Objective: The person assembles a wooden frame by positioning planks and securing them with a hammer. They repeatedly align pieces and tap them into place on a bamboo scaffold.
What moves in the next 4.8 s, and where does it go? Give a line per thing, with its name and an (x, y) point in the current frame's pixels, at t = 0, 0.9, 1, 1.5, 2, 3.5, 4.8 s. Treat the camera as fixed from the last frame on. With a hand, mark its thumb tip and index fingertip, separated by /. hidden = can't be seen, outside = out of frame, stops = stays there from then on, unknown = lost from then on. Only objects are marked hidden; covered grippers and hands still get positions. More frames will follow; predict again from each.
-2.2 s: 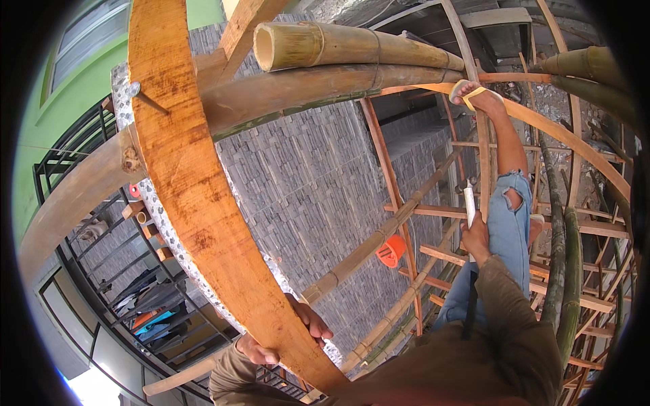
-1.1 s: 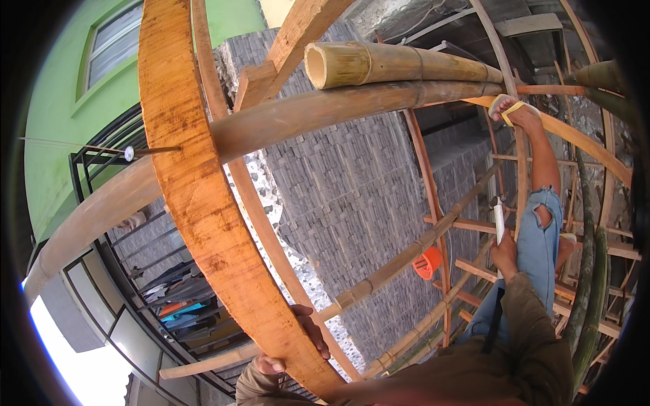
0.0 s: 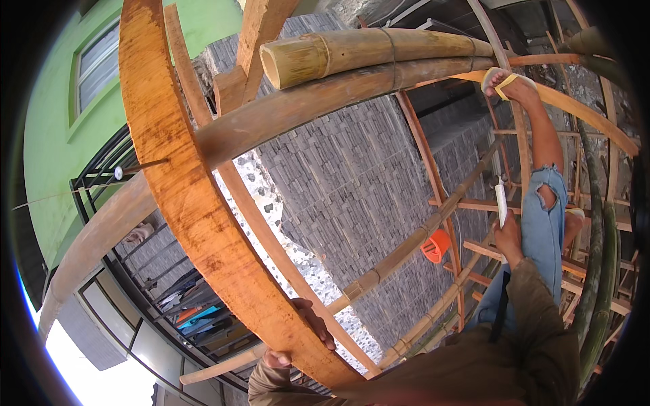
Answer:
hammer with white handle: (501, 201) (487, 159) (475, 154) (322, 201) (336, 214) hidden hidden
long orange wooden plank: (198, 218) (272, 221) (269, 217) (264, 213) (260, 212) (275, 221) (284, 227)
left hand: (283, 359)/(307, 298) (325, 324)/(324, 294) (326, 322)/(328, 293) (327, 317)/(333, 290) (327, 317)/(331, 292) (329, 313)/(336, 290) (333, 310)/(341, 286)
right hand: (497, 222)/(504, 211) (471, 220)/(468, 190) (461, 249)/(455, 184) (355, 294)/(365, 192) (357, 292)/(370, 240) unknown

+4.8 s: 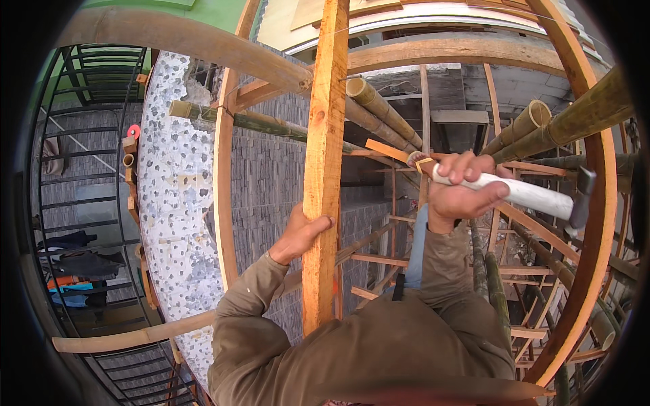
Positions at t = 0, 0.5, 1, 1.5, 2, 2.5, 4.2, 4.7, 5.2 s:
hammer with white handle: (520, 193) (388, 123) (410, 186) (400, 220) (401, 219) (387, 218) (370, 131) (402, 128) (440, 140)
long orange wooden plank: (324, 152) (320, 157) (303, 167) (259, 127) (241, 121) (215, 133) (320, 147) (321, 143) (322, 142)
left hand: (329, 220)/(331, 211) (328, 220)/(329, 215) (317, 237)/(313, 220) (311, 248)/(303, 227) (303, 267)/(296, 243) (279, 287)/(272, 260) (327, 227)/(327, 219) (326, 219)/(325, 207) (328, 219)/(328, 210)
right hand: (476, 163)/(454, 156) (398, 148)/(395, 151) (399, 200)/(398, 207) (395, 231)/(397, 237) (393, 231)/(397, 234) (384, 231)/(389, 227) (397, 163)/(395, 149) (398, 155)/(400, 147) (427, 162)/(420, 164)

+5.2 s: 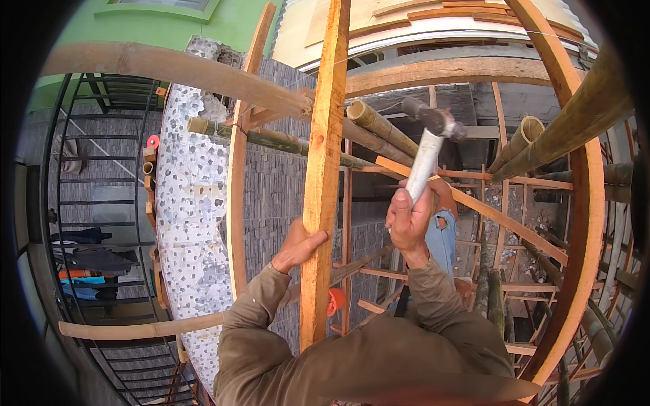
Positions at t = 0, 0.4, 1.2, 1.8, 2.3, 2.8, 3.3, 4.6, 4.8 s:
hammer with white handle: (425, 162) (397, 158) (451, 161) (422, 156) (565, 173) (474, 159) (393, 169) (374, 162) (526, 210)
long orange wooden plank: (323, 162) (327, 170) (319, 176) (319, 178) (322, 178) (325, 187) (324, 181) (324, 174) (324, 174)
right hand: (411, 183)/(406, 184) (384, 183)/(388, 181) (418, 174)/(415, 165) (410, 173)/(409, 166) (541, 211)/(540, 190) (464, 197)/(463, 189) (385, 193)/(386, 196) (371, 177)/(373, 179) (466, 191)/(452, 177)

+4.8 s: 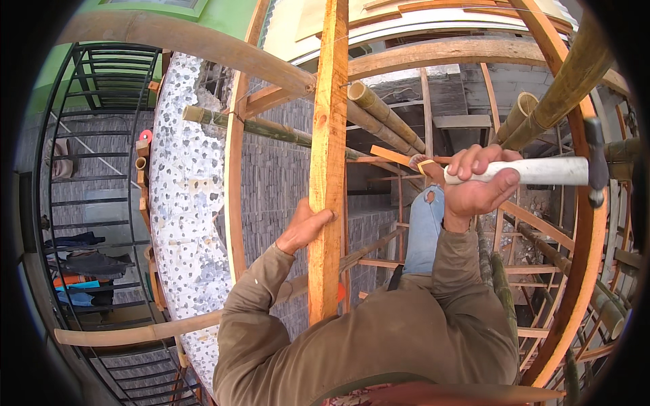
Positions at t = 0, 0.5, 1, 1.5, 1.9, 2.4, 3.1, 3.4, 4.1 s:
hammer with white handle: (533, 172) (511, 187) (405, 120) (369, 127) (370, 125) (381, 128) (371, 124) (456, 126) (434, 116)
right hand: (474, 156)/(459, 145) (464, 157)/(440, 154) (422, 151)/(412, 149) (368, 147)/(370, 153) (369, 138)/(372, 147) (382, 147)/(380, 152) (400, 133)/(392, 145) (418, 131)/(408, 136) (404, 127)/(400, 133)

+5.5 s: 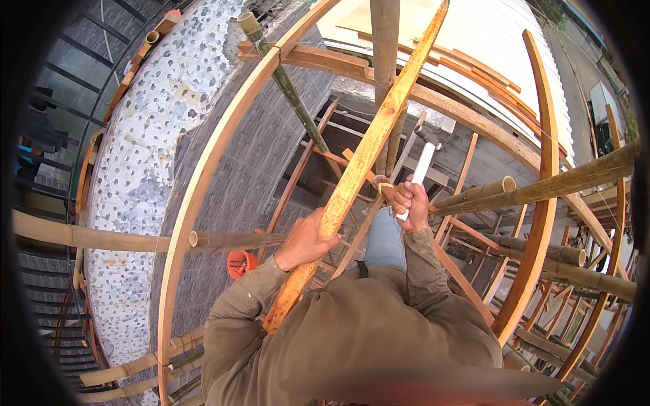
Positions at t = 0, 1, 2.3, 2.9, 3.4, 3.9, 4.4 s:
hammer with white handle: (419, 173) (231, 267) (219, 251) (228, 276) (216, 306) (189, 333) (158, 386)
long orange wooden plank: (364, 157) (339, 214) stops
short reddish-brown wooden plank: (340, 63) (327, 60) (283, 131) (268, 184) (251, 204) (212, 245) (211, 257)
left hand: (339, 239)/(331, 213) (220, 244)/(227, 255) (234, 251)/(237, 248) (235, 260)/(244, 258) (231, 291)/(222, 282) (187, 313)/(181, 324) (185, 359)/(162, 354)
right hand: (406, 183)/(408, 179) (337, 71)/(338, 62) (277, 154)/(275, 155) (272, 203)/(263, 195) (243, 244)/(242, 224) (243, 204)/(225, 207) (215, 252)/(216, 250)

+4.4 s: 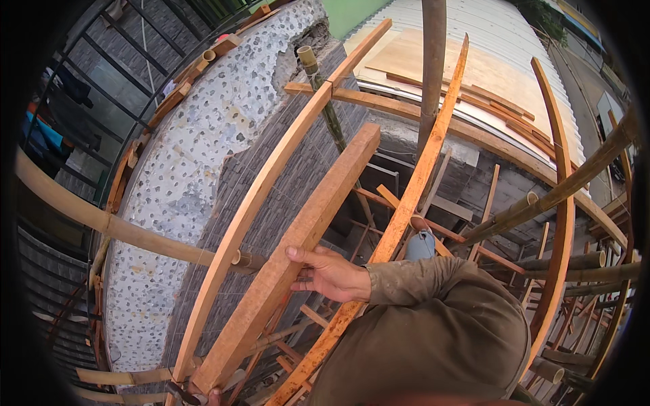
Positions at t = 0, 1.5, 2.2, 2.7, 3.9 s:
hammer with white handle: (186, 396) (328, 312) (343, 289) (318, 275) (453, 218)
short reddish-brown wooden plank: (289, 254) (411, 193) (416, 178) (423, 175) (395, 167)
left hand: (226, 369)/(195, 363) (358, 314)/(347, 281) (368, 291)/(355, 262) (313, 245)/(315, 263) (377, 208)/(372, 211)
right hand: (295, 248)/(286, 252) (425, 167)/(423, 165) (431, 147)/(428, 148) (433, 172)/(450, 152) (456, 217)/(450, 216)

